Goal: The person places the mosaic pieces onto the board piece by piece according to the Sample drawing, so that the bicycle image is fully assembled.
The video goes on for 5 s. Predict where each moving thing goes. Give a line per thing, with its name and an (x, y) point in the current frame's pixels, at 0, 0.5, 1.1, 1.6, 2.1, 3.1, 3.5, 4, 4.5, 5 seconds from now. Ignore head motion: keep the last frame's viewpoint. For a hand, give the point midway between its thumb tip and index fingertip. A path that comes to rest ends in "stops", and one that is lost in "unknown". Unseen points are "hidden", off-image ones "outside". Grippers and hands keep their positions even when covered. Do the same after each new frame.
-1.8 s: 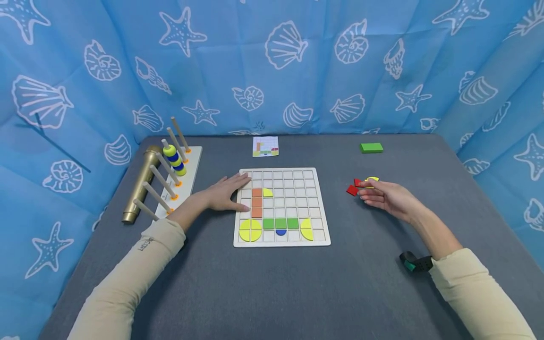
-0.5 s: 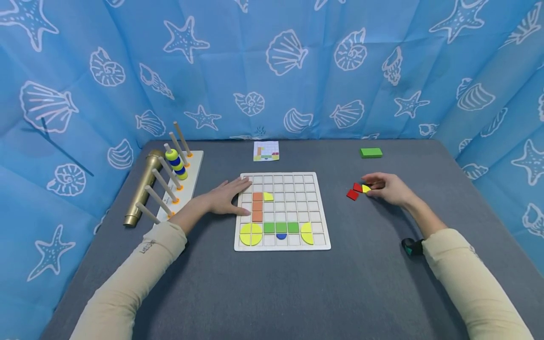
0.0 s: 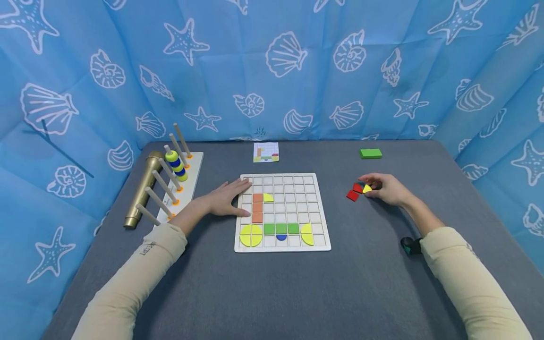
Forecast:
yellow quarter-circle tile: (367, 189) (366, 181) (338, 208) (322, 223) (317, 228) stops
right hand: (368, 187) (369, 183) (344, 209) (327, 222) (322, 226) (345, 200) (366, 183) (384, 175) (377, 176) (373, 178)

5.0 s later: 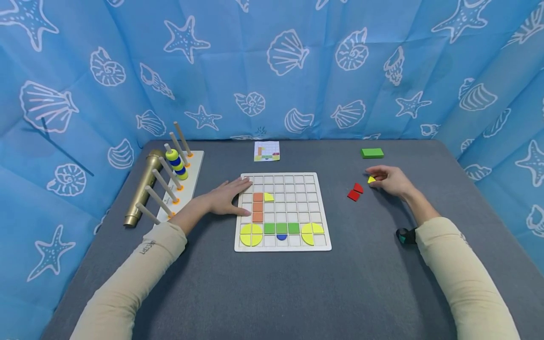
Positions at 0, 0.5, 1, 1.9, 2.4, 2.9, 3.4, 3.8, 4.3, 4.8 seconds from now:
yellow quarter-circle tile: (371, 179) (373, 179) (359, 192) (331, 228) (322, 235) (320, 238) stops
right hand: (374, 178) (376, 180) (365, 190) (338, 226) (330, 236) (327, 238) (324, 237) (325, 237) (329, 227) (333, 220)

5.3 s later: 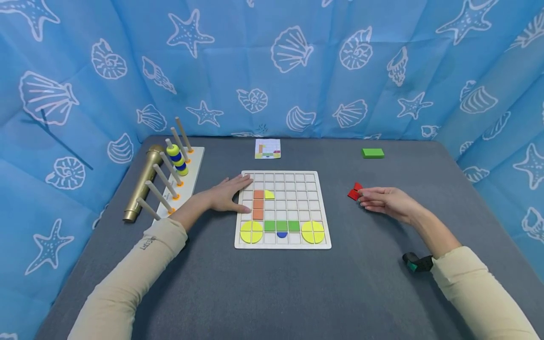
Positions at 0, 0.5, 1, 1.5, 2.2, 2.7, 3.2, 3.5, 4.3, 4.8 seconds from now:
red quarter-circle tile: (358, 186) (358, 186) (359, 187) (360, 182) (331, 198) (311, 209) (305, 213) stops
right hand: (367, 193) (372, 185) (362, 183) (363, 181) (336, 197) (316, 207) (310, 207) stops

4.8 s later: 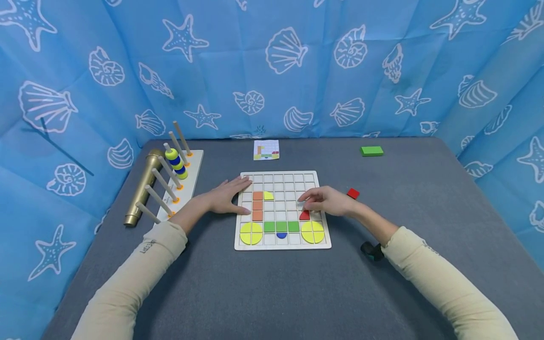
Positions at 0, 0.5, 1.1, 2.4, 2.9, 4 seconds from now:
red quarter-circle tile: (353, 194) (353, 194) (353, 194) (356, 197) (363, 203) (314, 216)
right hand: (308, 205) (307, 203) (342, 169) (358, 195) (363, 197) (320, 213)

